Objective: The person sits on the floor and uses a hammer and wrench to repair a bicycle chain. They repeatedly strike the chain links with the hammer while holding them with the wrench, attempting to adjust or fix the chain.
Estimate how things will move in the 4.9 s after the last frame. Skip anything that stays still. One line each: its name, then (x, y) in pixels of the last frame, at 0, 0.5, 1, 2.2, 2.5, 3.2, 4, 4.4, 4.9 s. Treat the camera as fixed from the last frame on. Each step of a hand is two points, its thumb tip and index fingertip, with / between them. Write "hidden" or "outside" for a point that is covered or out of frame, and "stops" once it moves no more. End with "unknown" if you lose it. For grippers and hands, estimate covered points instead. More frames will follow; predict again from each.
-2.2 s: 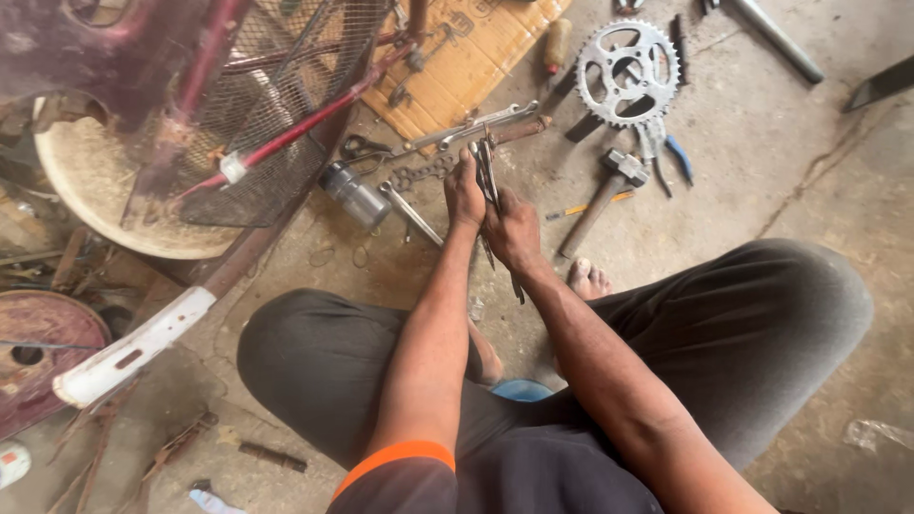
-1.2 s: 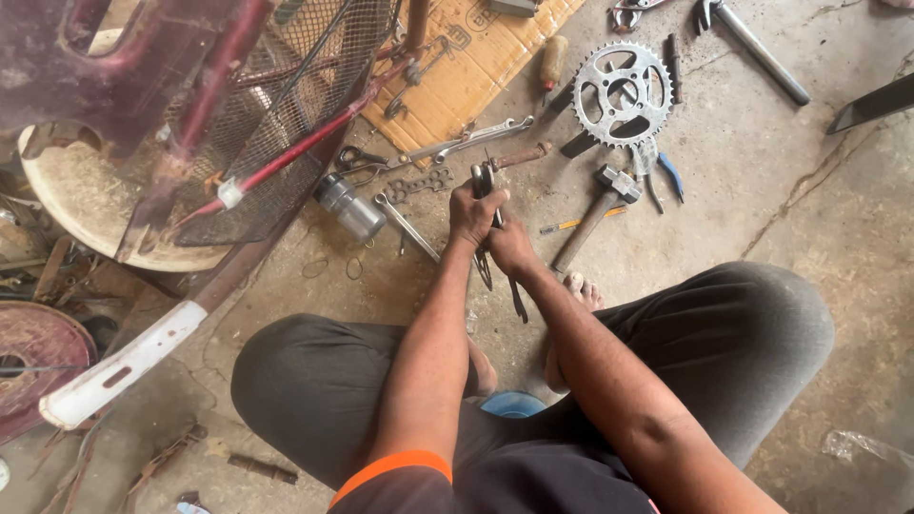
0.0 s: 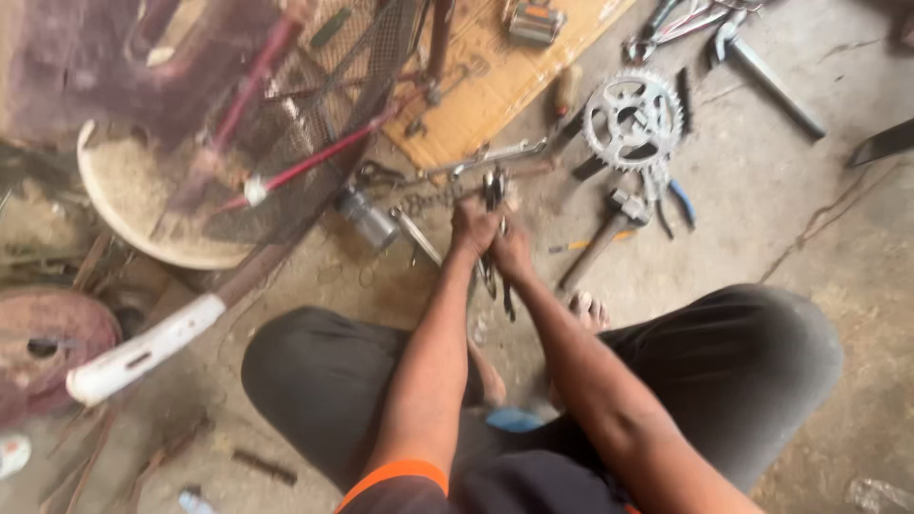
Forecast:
small silver chainring with crank arm: (490, 204) (509, 214) (519, 206) (521, 197) (521, 196) (518, 194) (517, 197) (512, 192) (500, 216)
flat dark open-ended wrench: (503, 250) (521, 221) (526, 216) (533, 209) (534, 207) (530, 209) (529, 209) (523, 209) (519, 223)
left hand: (505, 197)/(499, 190) (505, 236)/(496, 222) (518, 202)/(507, 219) (519, 210)/(512, 206) (519, 213)/(513, 209) (516, 205)/(509, 197) (521, 212)/(513, 205) (529, 202)/(499, 200) (492, 210)/(486, 222)
right hand: (484, 209)/(491, 206) (508, 181)/(503, 203) (519, 165)/(511, 185) (524, 222)/(518, 223) (525, 226)/(521, 225) (521, 217)/(519, 217) (515, 218)/(520, 208) (503, 221)/(518, 210) (518, 231)/(520, 223)

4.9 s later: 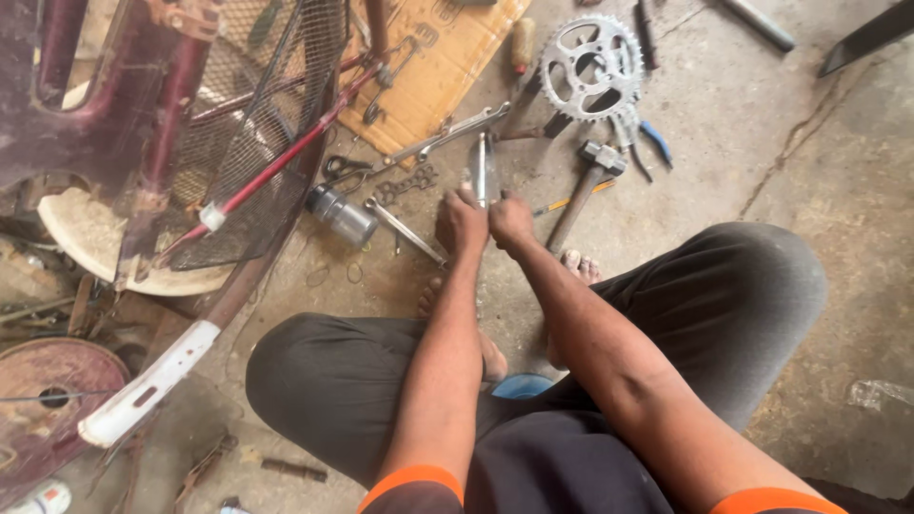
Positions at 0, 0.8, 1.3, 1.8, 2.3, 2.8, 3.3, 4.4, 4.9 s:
small silver chainring with crank arm: (476, 188) (469, 184) (478, 187) (438, 211) (480, 194) (483, 193) (475, 186) (456, 153) (459, 146)
flat dark open-ended wrench: (496, 193) (487, 188) (497, 192) (469, 199) (498, 207) (517, 210) (532, 203) (520, 211) (518, 208)
left hand: (466, 184)/(463, 197) (459, 176)/(454, 187) (476, 187)/(471, 194) (429, 210)/(420, 204) (477, 193)/(470, 201) (482, 173)/(474, 189) (466, 138)/(461, 145) (420, 82)/(437, 96) (428, 92)/(436, 97)
right hand: (495, 201)/(497, 192) (479, 203)/(480, 210) (495, 206)/(496, 214) (465, 227)/(476, 199) (471, 214)/(485, 210) (531, 231)/(531, 232) (551, 211)/(546, 201) (536, 230)/(539, 231) (535, 224)/(534, 225)

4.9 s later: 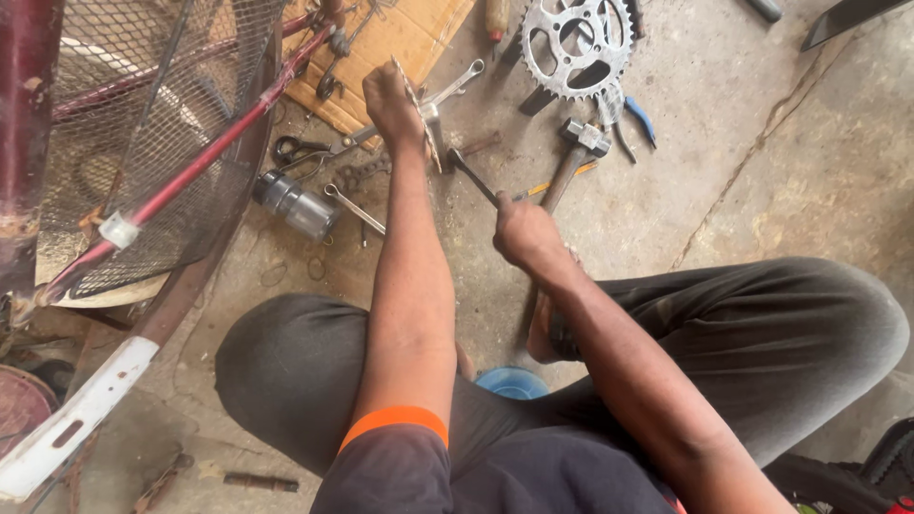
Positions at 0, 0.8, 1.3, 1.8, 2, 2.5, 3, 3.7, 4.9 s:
small silver chainring with crank arm: (421, 121) (448, 127) (442, 128) (436, 130) (435, 130) (428, 129) (426, 79) (440, 89) (444, 84)
flat dark open-ended wrench: (488, 191) (521, 202) (504, 197) (495, 191) (492, 189) (492, 198) (480, 187) (469, 200) (462, 202)
left hand: (383, 57)/(393, 62) (419, 57)/(430, 44) (410, 60)/(419, 44) (405, 65)/(416, 49) (405, 65)/(415, 49) (378, 68)/(393, 63) (428, 65)/(416, 54) (443, 66)/(418, 52) (450, 51)/(439, 47)
right hand: (507, 209)/(506, 209) (546, 231)/(539, 222) (527, 228)/(520, 209) (514, 215)/(511, 205) (509, 215)/(510, 213) (512, 224)/(514, 221) (491, 217)/(494, 224) (470, 235)/(476, 222) (444, 225)/(461, 209)

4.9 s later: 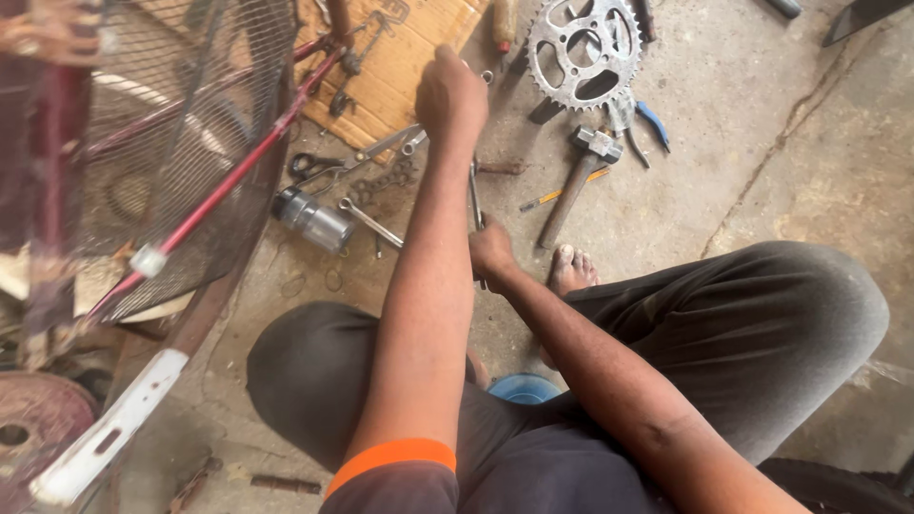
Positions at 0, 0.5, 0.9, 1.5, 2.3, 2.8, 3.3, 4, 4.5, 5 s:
small silver chainring with crank arm: (457, 100) (446, 110) (449, 108) (455, 106) (458, 102) (444, 125) (427, 178) (432, 147) (413, 156) (413, 156)
flat dark open-ended wrench: (477, 214) (477, 218) (484, 211) (491, 203) (488, 215) (483, 223) (504, 216) stops
left hand: (463, 68)/(452, 64) (450, 88)/(442, 80) (458, 86)/(444, 76) (463, 90)/(445, 77) (468, 84)/(459, 82) (442, 105)/(435, 100) (450, 165)/(444, 158) (425, 152)/(410, 131) (287, 51)/(258, 24) outside
right hand: (459, 238)/(476, 221) (473, 250)/(471, 231) (482, 229)/(484, 230) (499, 220)/(495, 238) (488, 241)/(485, 231) (496, 241)/(491, 222) (857, 55)/(696, 49) (539, 124)/(534, 86) (532, 114)/(534, 86) (501, 120)/(502, 84)

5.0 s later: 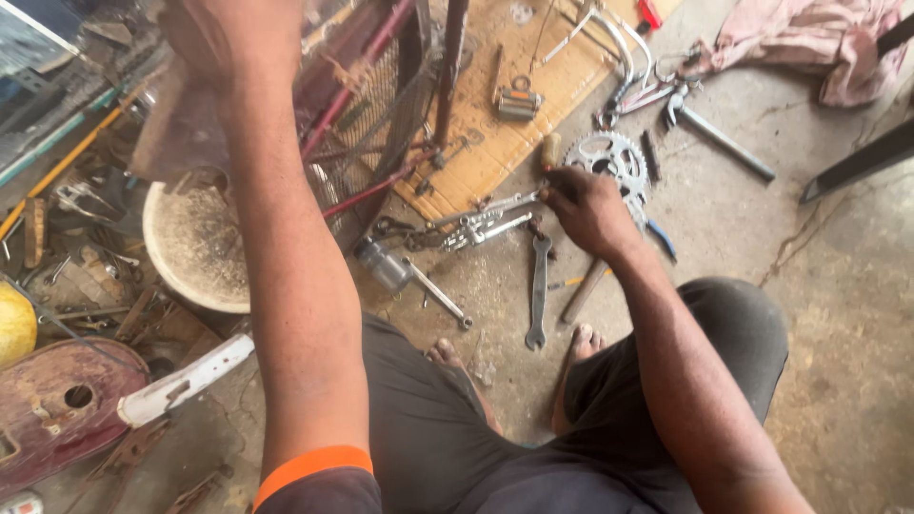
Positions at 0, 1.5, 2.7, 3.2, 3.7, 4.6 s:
left hand: outside (508, 209)/(494, 146) (514, 248)/(509, 143) (448, 154)/(430, 114) (370, 87)/(344, 102) (373, 95)/(336, 92)
right hand: (545, 192)/(548, 174) (567, 197)/(554, 156) (530, 209)/(538, 192) (511, 159)/(515, 153) outside unknown

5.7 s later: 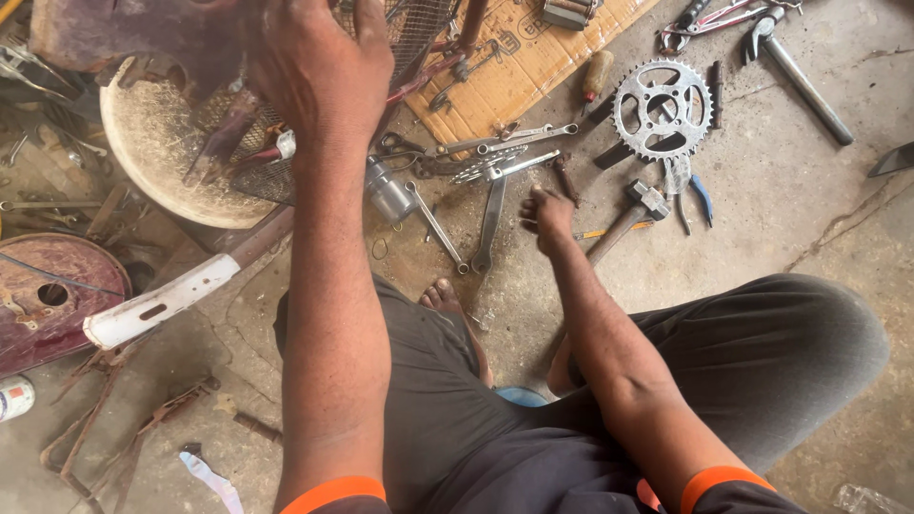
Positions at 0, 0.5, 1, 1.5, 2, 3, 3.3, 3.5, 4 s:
small silver chainring with crank arm: (490, 166) (493, 166) (488, 104) (510, 110) stops
left hand: outside (386, 5)/outside outside (371, 15)/outside (535, 46)/(513, 29) (531, 100)/(518, 50) (529, 113)/(511, 66) (545, 135)/(534, 95) (522, 184)/(510, 143)
right hand: (533, 182)/(527, 181) (523, 157)/(505, 165) (476, 128)/(466, 134) (474, 190)/(473, 191) (525, 203)/(522, 203) (548, 189)/(541, 181) (707, 116)/(677, 123) (801, 79)/(797, 79) (711, 126)/(724, 123)

